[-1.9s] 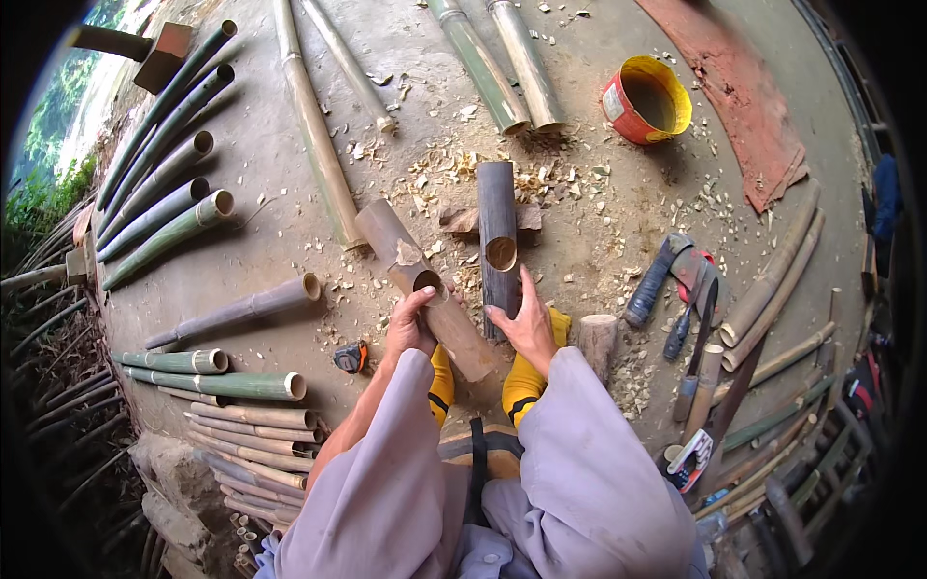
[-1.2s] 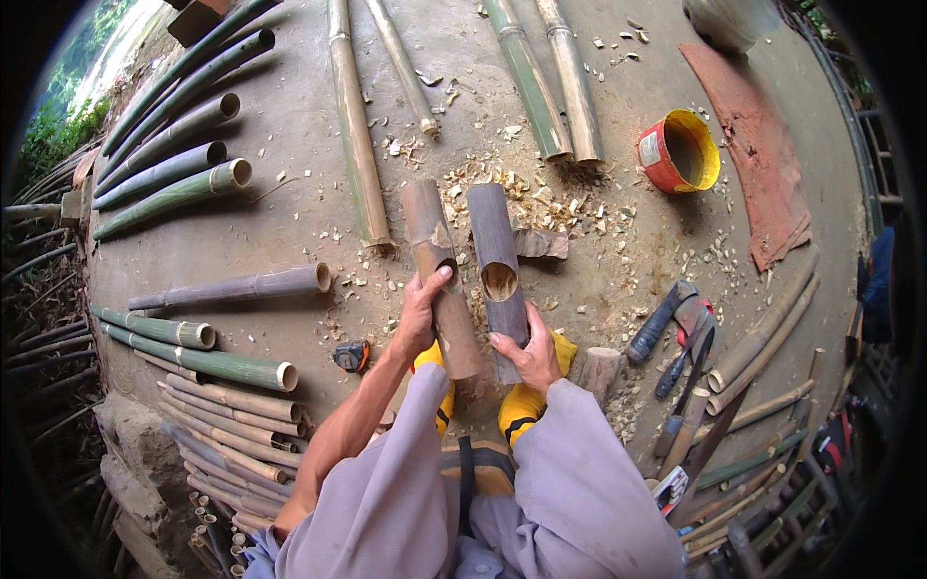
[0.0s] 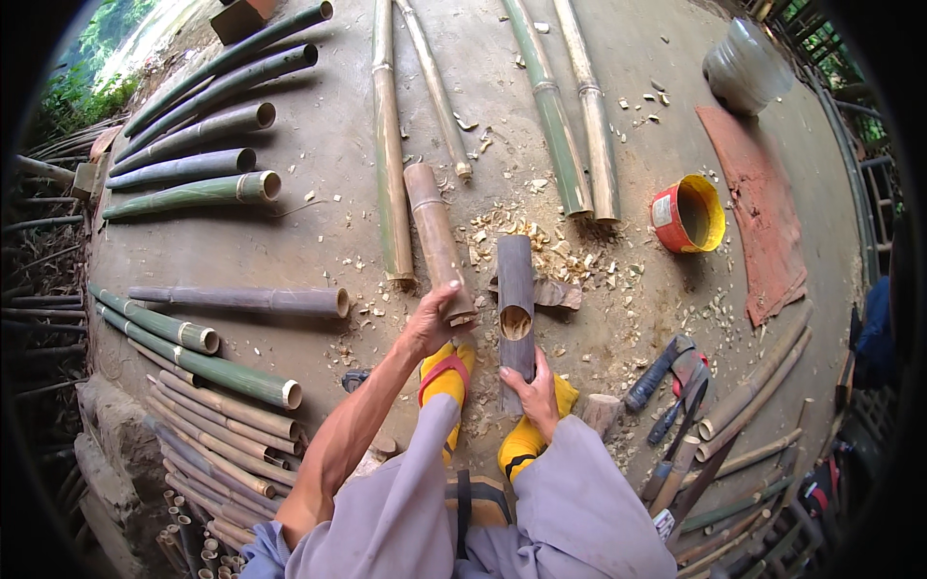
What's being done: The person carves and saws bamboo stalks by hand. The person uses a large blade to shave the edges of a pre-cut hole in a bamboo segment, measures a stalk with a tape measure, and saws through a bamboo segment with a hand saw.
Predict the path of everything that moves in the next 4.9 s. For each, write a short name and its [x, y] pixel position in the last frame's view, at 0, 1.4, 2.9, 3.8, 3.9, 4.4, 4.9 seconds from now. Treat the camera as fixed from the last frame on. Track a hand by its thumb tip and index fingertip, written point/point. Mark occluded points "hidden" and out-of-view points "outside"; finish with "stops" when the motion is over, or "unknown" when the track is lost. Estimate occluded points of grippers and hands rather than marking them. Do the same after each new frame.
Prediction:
dark gray bamboo segment with a hole: [516, 321] [510, 308] [505, 314] [543, 304] [543, 306] [541, 312] [544, 316]
brown bamboo segment with a hole: [439, 246] [476, 310] [426, 259] stops
left hand: [452, 287]/[463, 286] [469, 390]/[482, 361] [518, 356]/[504, 325] [403, 254]/[376, 233] [399, 252]/[376, 236] [495, 328]/[489, 309] [544, 352]/[529, 327]
right hand: [503, 371]/[522, 343] [500, 361]/[525, 329] [497, 372]/[530, 331] [533, 347]/[546, 329] [534, 347]/[547, 328] [530, 356]/[553, 338] [652, 362]/[682, 356]

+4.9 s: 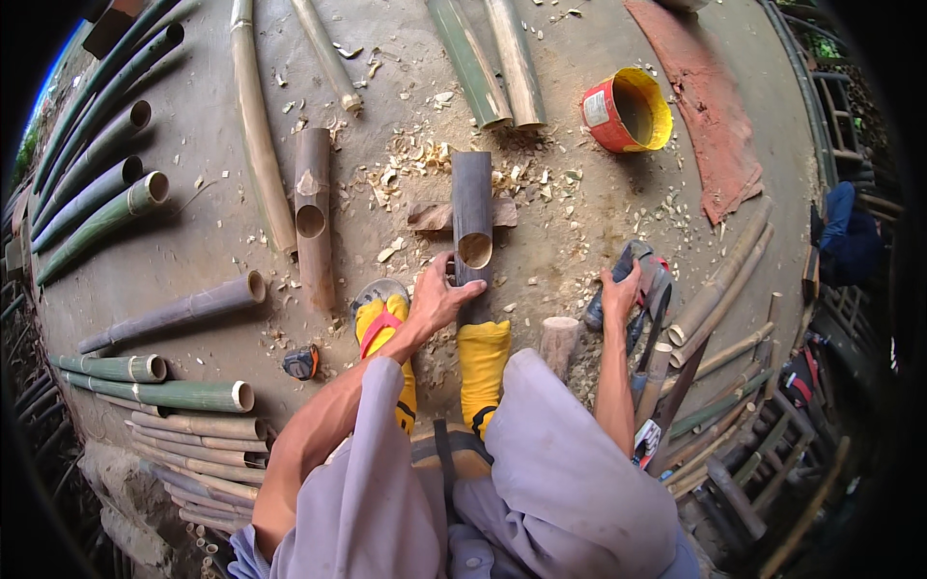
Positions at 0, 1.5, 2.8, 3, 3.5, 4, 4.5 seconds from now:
large curved knife with a dark wrapped handle: [618, 274] [514, 293] [521, 262] [576, 195] [508, 193] [476, 302] [496, 309]
left hand: [481, 285]/[460, 258] [491, 295]/[458, 271] [506, 342]/[481, 314] [471, 293]/[447, 266] [476, 298]/[448, 264] [479, 304]/[452, 275] [477, 294]/[449, 262]
right hand: [605, 269]/[638, 259] [518, 307]/[504, 290] [507, 283]/[488, 265] [541, 216]/[546, 190] [480, 213]/[487, 193] [468, 314]/[468, 296] [487, 329]/[491, 326]

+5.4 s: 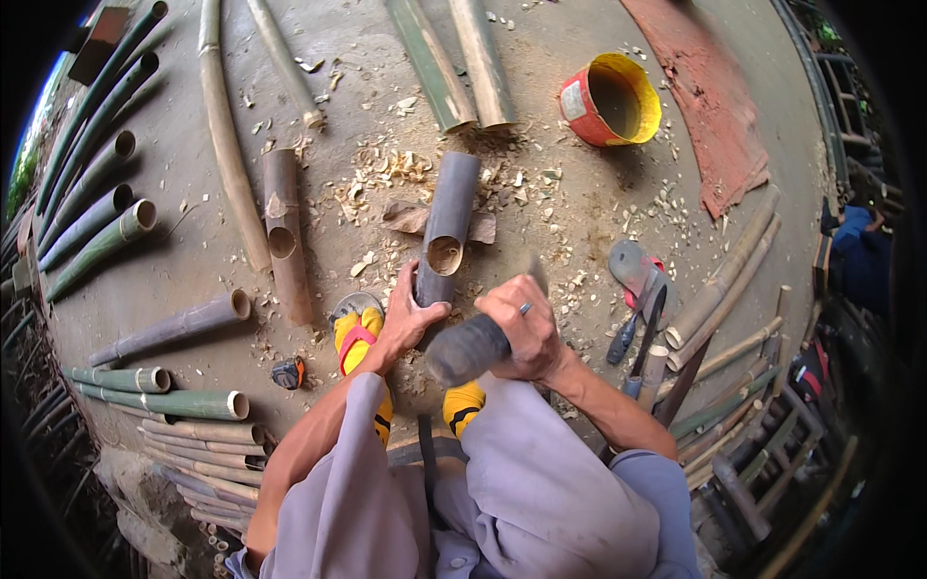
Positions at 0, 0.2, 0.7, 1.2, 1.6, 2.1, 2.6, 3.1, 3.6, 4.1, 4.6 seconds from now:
large curved knife with a dark wrapped handle: [500, 324] [529, 297] [592, 295] [598, 285] [604, 301] [470, 318] [476, 316] [508, 219] [511, 316] [469, 346] [480, 337]
left hand: [448, 304]/[422, 264] [445, 300]/[427, 269] [451, 296]/[436, 270] [452, 295]/[437, 269] [456, 299]/[443, 272] [459, 301]/[446, 278] [461, 300]/[448, 275] [465, 302]/[449, 276] [465, 295]/[451, 269] [466, 296]/[449, 270] [465, 284]/[449, 266]
right hand: [476, 334]/[479, 304] [527, 311]/[514, 290] [590, 302]/[582, 287] [594, 291]/[623, 277] [598, 287]/[609, 285] [472, 327]/[471, 291] [476, 325]/[479, 307] [488, 238]/[486, 232] [499, 306]/[505, 292] [469, 329]/[468, 327] [471, 317]/[473, 316]

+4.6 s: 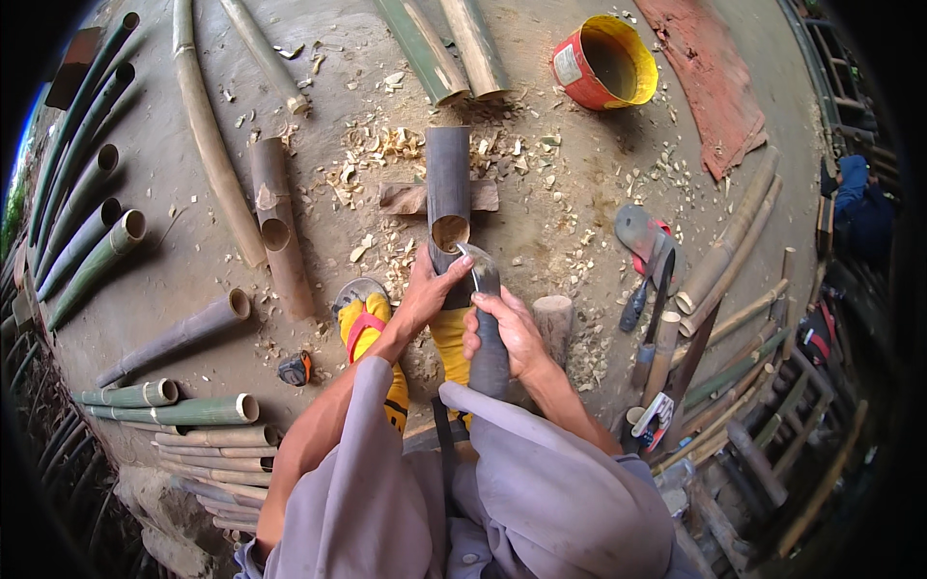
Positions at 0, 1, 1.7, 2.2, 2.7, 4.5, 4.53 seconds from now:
dark gray bamboo segment with a hole: [449, 220] [455, 220] [455, 212] [457, 209] [416, 217] [457, 213] [457, 215]
large curved knife with a dark wrapped handle: [488, 314] [523, 286] [532, 235] [513, 202] [581, 249] [484, 303] [485, 303]
left hand: [469, 259]/[450, 243] [458, 258]/[444, 240] [467, 218]/[460, 227] [456, 220]/[456, 220] [460, 261]/[425, 211] [450, 258]/[440, 241] [451, 259]/[438, 240]
right hand: [478, 294]/[480, 293] [514, 292]/[519, 241] [529, 245]/[487, 221] [506, 225]/[471, 218] [574, 257]/[589, 199] [477, 286]/[475, 283] [480, 289]/[477, 286]

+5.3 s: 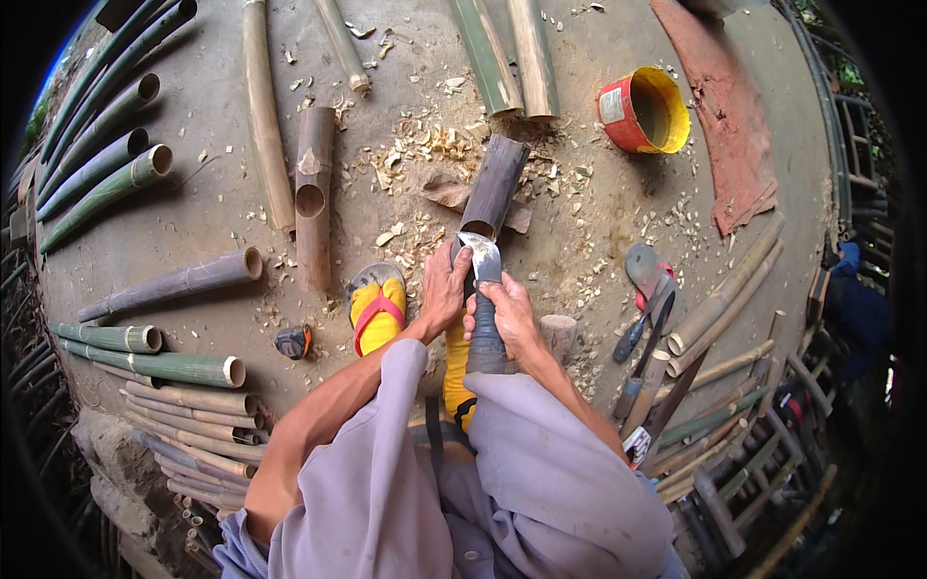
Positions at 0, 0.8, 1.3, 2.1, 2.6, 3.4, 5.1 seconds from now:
long green and tan bamboo pole: [262, 97] [262, 97] [262, 97] [262, 97] [253, 89] [340, 154] [848, 462]
large curved knife with a dark wrapped handle: [487, 300] [536, 240] [538, 233] [626, 285] [612, 307] stops
left hand: [469, 250]/[462, 245] [485, 277]/[460, 239] [483, 276]/[452, 229] [485, 275]/[458, 242] [287, 178]/[256, 177] [424, 304]/[431, 320] [793, 515]/[860, 456]
right hand: [483, 284]/[481, 281] [541, 255]/[508, 226] [542, 247]/[546, 207] [601, 279]/[633, 265] [470, 273]/[504, 235] [446, 271]/[441, 239] unknown

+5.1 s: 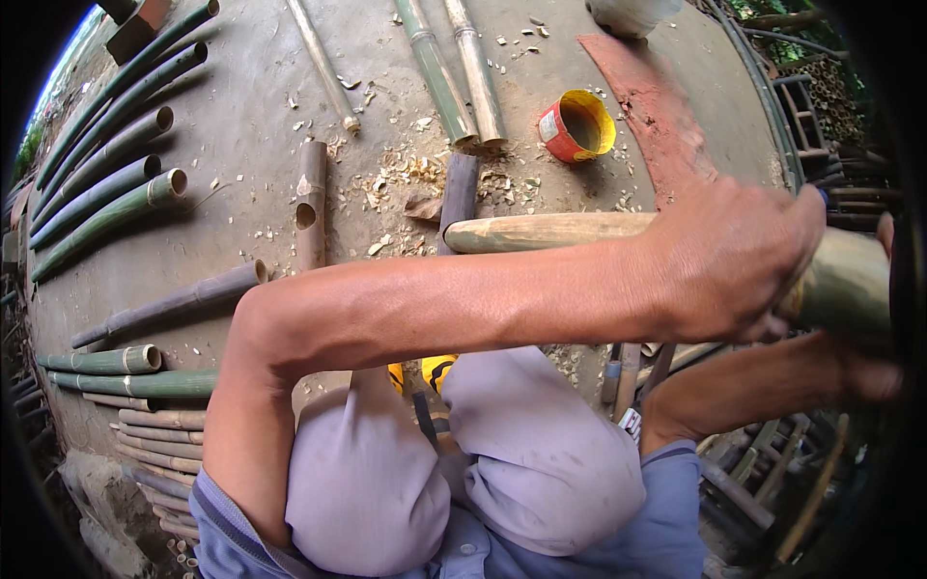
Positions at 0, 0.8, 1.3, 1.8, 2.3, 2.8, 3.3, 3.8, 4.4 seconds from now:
long green and tan bamboo pole: [797, 268] [781, 348] [630, 296] [659, 290] [680, 274] [719, 305] [308, 146] [260, 150] [262, 130]
left hand: [770, 327]/[786, 233] [687, 391]/[744, 307] [432, 252]/[436, 213] [513, 262]/[514, 227] [514, 261]/[512, 231] [561, 300]/[569, 253] [332, 238]/[315, 226] [277, 202]/[257, 186] [347, 260]/[317, 244]

